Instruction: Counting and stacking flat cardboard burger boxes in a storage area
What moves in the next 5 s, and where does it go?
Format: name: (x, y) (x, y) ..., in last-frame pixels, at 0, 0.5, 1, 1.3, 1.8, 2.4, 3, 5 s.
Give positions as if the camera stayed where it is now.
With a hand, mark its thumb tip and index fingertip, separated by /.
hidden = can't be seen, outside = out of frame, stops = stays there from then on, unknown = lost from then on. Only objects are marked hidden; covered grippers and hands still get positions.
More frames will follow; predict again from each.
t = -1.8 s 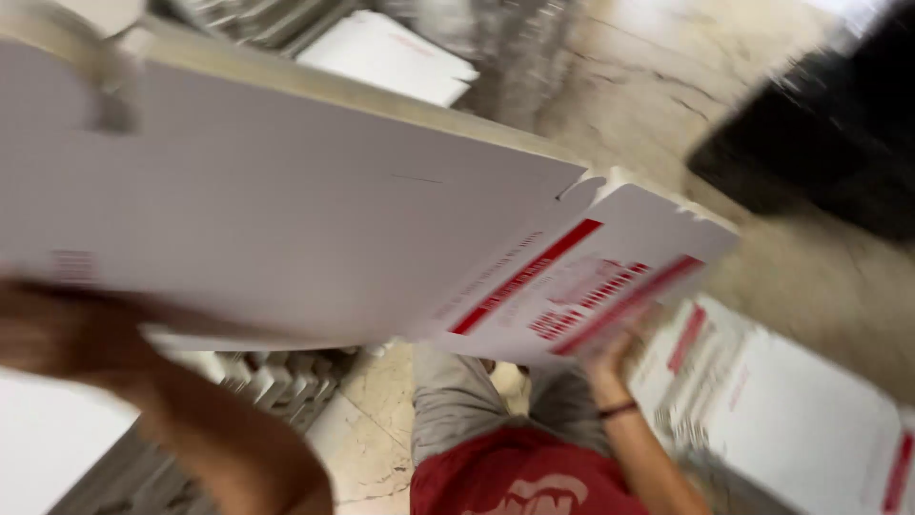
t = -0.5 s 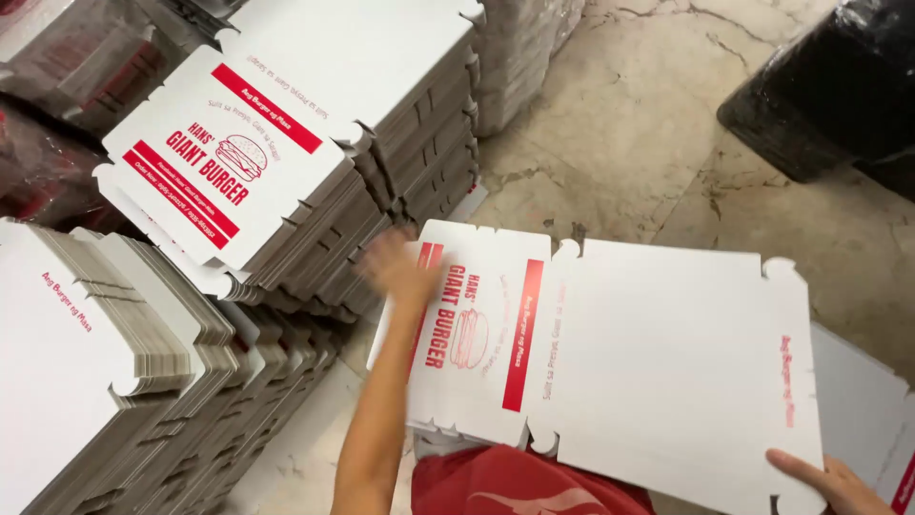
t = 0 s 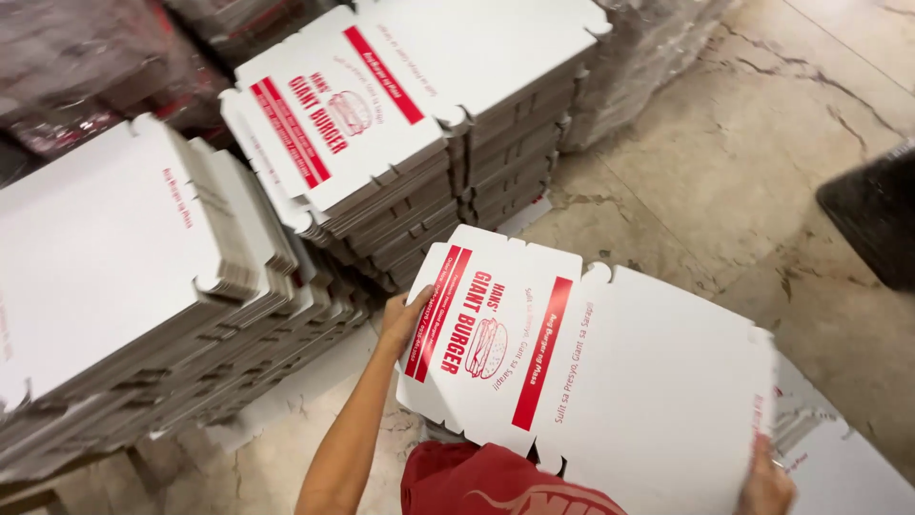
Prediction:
bundle of flat white burger boxes: (586, 372) (553, 203) (367, 53) (399, 93) (403, 84) (400, 75) (407, 79) (510, 67)
left hand: (435, 291)/(433, 305) (292, 219)/(292, 221) (198, 79)/(189, 101) (260, 140)/(214, 144) (282, 179)/(283, 205) (314, 205)/(289, 177) (300, 199)/(294, 192) (501, 315)/(474, 276)
right hand: (764, 430)/(750, 466) (781, 200)/(814, 169) outside outside/(577, 8) (596, 54)/(615, 42) (599, 47)/(616, 42) (600, 49)/(621, 47) (706, 370)/(725, 381)

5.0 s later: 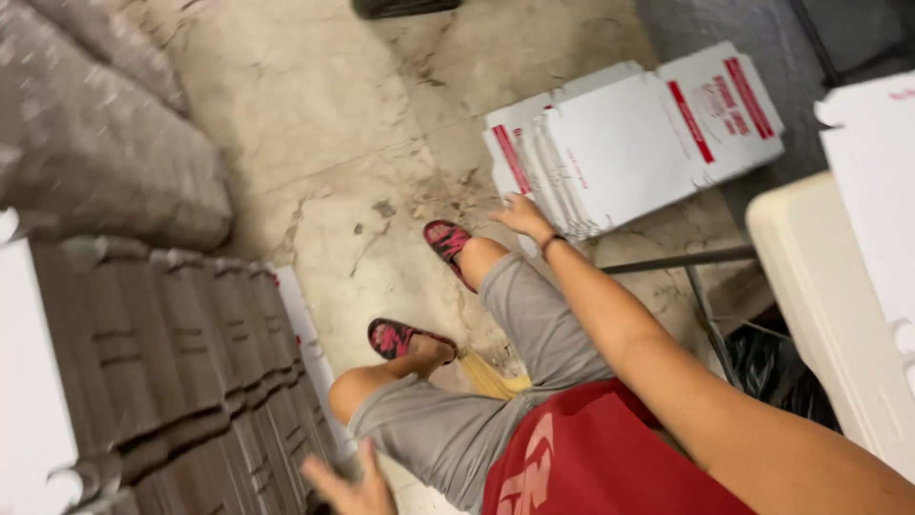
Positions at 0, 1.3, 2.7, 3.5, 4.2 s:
bundle of flat white burger boxes: (665, 139) (671, 107) (691, 84) (531, 263) (537, 346)
left hand: (381, 425)/(329, 438) (350, 355)/(330, 370) (361, 340)/(340, 350) (347, 314)/(388, 292) (611, 410)/(632, 420)
right hand: (485, 217)/(498, 200) (607, 204)/(614, 221) (668, 130)/(669, 140) (634, 170)/(597, 178) (567, 205)/(578, 204)

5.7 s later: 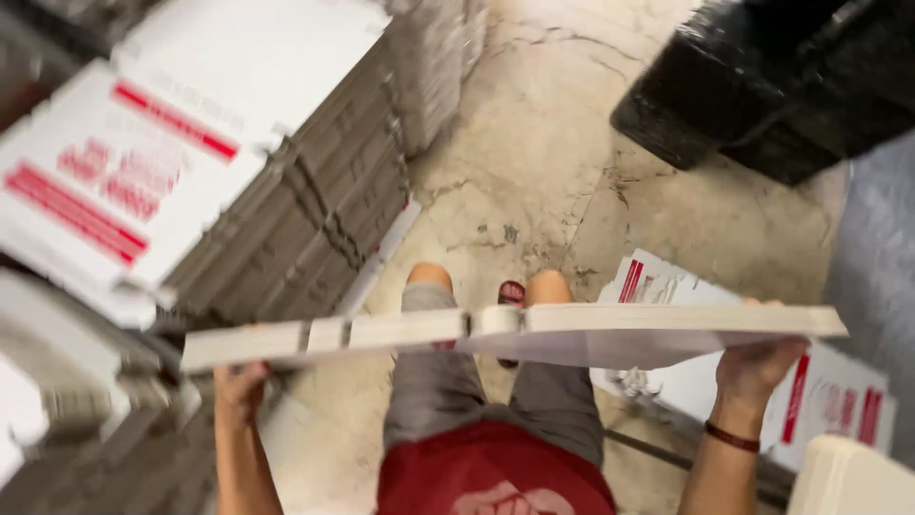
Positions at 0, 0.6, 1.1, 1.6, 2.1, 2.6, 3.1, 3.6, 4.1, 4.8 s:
bundle of flat white burger boxes: (515, 332) (493, 327) (489, 299) (492, 339) (472, 334) (464, 333) (454, 332) (463, 345) (466, 335) (508, 353)
left hand: (260, 366)/(261, 330) (238, 364)/(250, 327) (278, 342)/(262, 330) (374, 283)/(355, 295) (332, 311)/(336, 320) (322, 313)/(336, 326) (310, 317)/(310, 331) (323, 351)/(306, 350) (474, 193)/(463, 239) (402, 208)/(410, 252)
right hand: (809, 347)/(785, 307) (773, 325)/(748, 285) (717, 289)/(722, 271) (588, 256)/(618, 278) (602, 273)/(628, 291) (542, 226)/(570, 239) (530, 222)/(570, 238) (526, 231)/(566, 227) (522, 224)/(574, 203) (426, 256)/(481, 232)

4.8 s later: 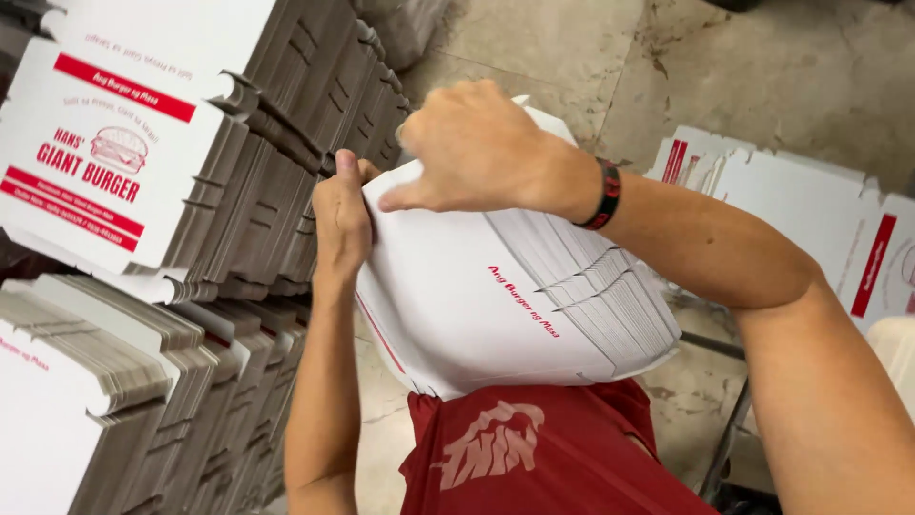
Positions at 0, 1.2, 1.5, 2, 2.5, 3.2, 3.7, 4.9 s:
bundle of flat white burger boxes: (493, 293) (476, 299) (479, 296) (472, 277) (494, 263) (493, 276) stops
left hand: (340, 156)/(373, 201) (265, 235)/(302, 285) (262, 243)/(301, 289) (270, 217)/(299, 267) (304, 188)/(324, 236) (301, 197)/(324, 246) stops
right hand: (382, 205)/(444, 163) (530, 277)/(512, 270) (536, 238)/(499, 233) (515, 234)/(491, 200) (533, 202)/(497, 181) (532, 212)/(494, 193) (526, 240)/(495, 197) (527, 243)/(497, 191)

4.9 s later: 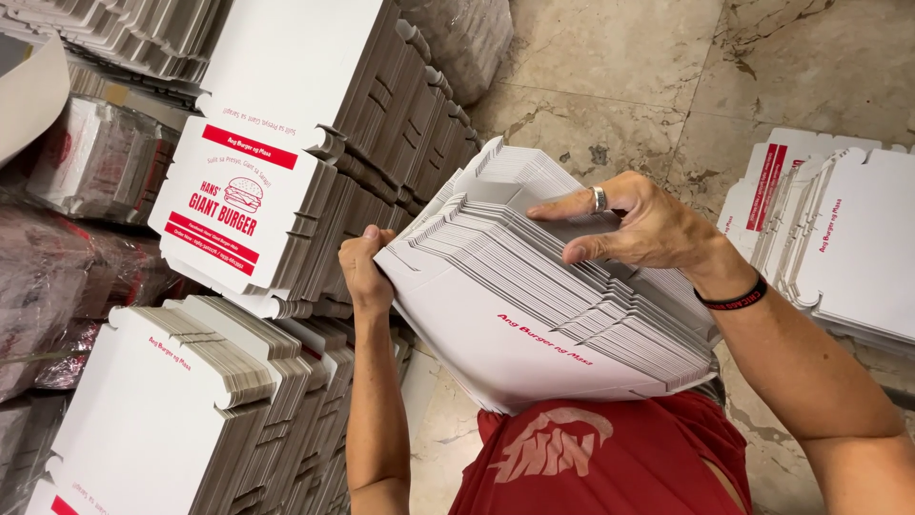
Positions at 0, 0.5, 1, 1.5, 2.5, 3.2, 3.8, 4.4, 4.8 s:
left hand: (373, 227)/(392, 270) (372, 231)/(394, 273) (367, 240)/(389, 283) (369, 240)/(368, 280) (371, 241)/(369, 284) (374, 240)/(373, 282) (377, 237)/(375, 280) stops
right hand: (563, 260)/(533, 212) (568, 264)/(537, 226) (568, 279)/(537, 236) (565, 220)/(546, 207) (561, 242)/(539, 214) (561, 290)/(529, 226) (557, 255)/(523, 224) (545, 259)/(536, 207) (544, 299)/(516, 233)

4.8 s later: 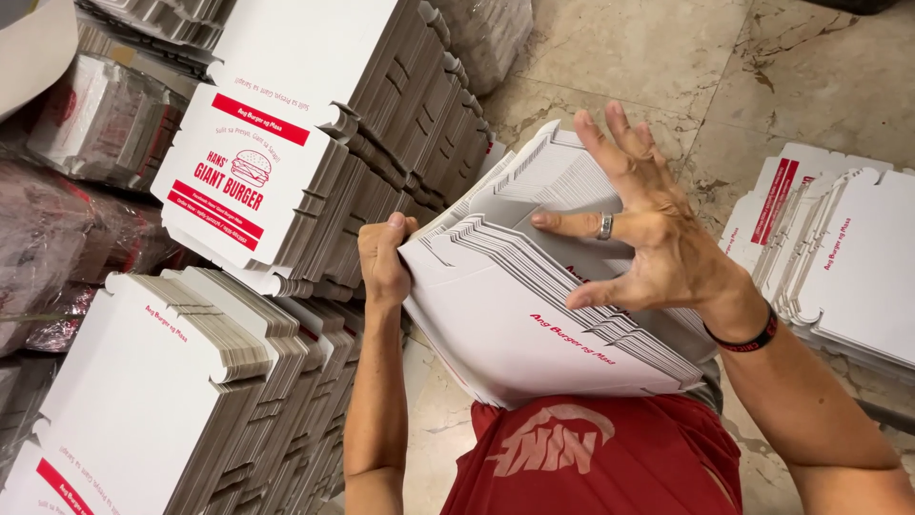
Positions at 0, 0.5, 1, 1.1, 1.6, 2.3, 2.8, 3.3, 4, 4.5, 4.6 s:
left hand: (398, 217)/(392, 261) (399, 216)/(394, 259) (404, 216)/(399, 259) (407, 216)/(400, 259) (406, 216)/(399, 260) (413, 213)/(404, 257) (410, 231)/(409, 275) (408, 239)/(410, 279) (430, 203)/(425, 238) (632, 183)/(591, 190) (636, 186)/(596, 192)
right hand: (564, 294)/(540, 224) (559, 269)/(542, 222) (559, 249)/(568, 203) (562, 243)/(545, 216) (559, 293)/(537, 225) (565, 238)/(540, 229) (562, 311)/(543, 261) (567, 313)/(545, 268) (585, 241)/(578, 227) outside outside

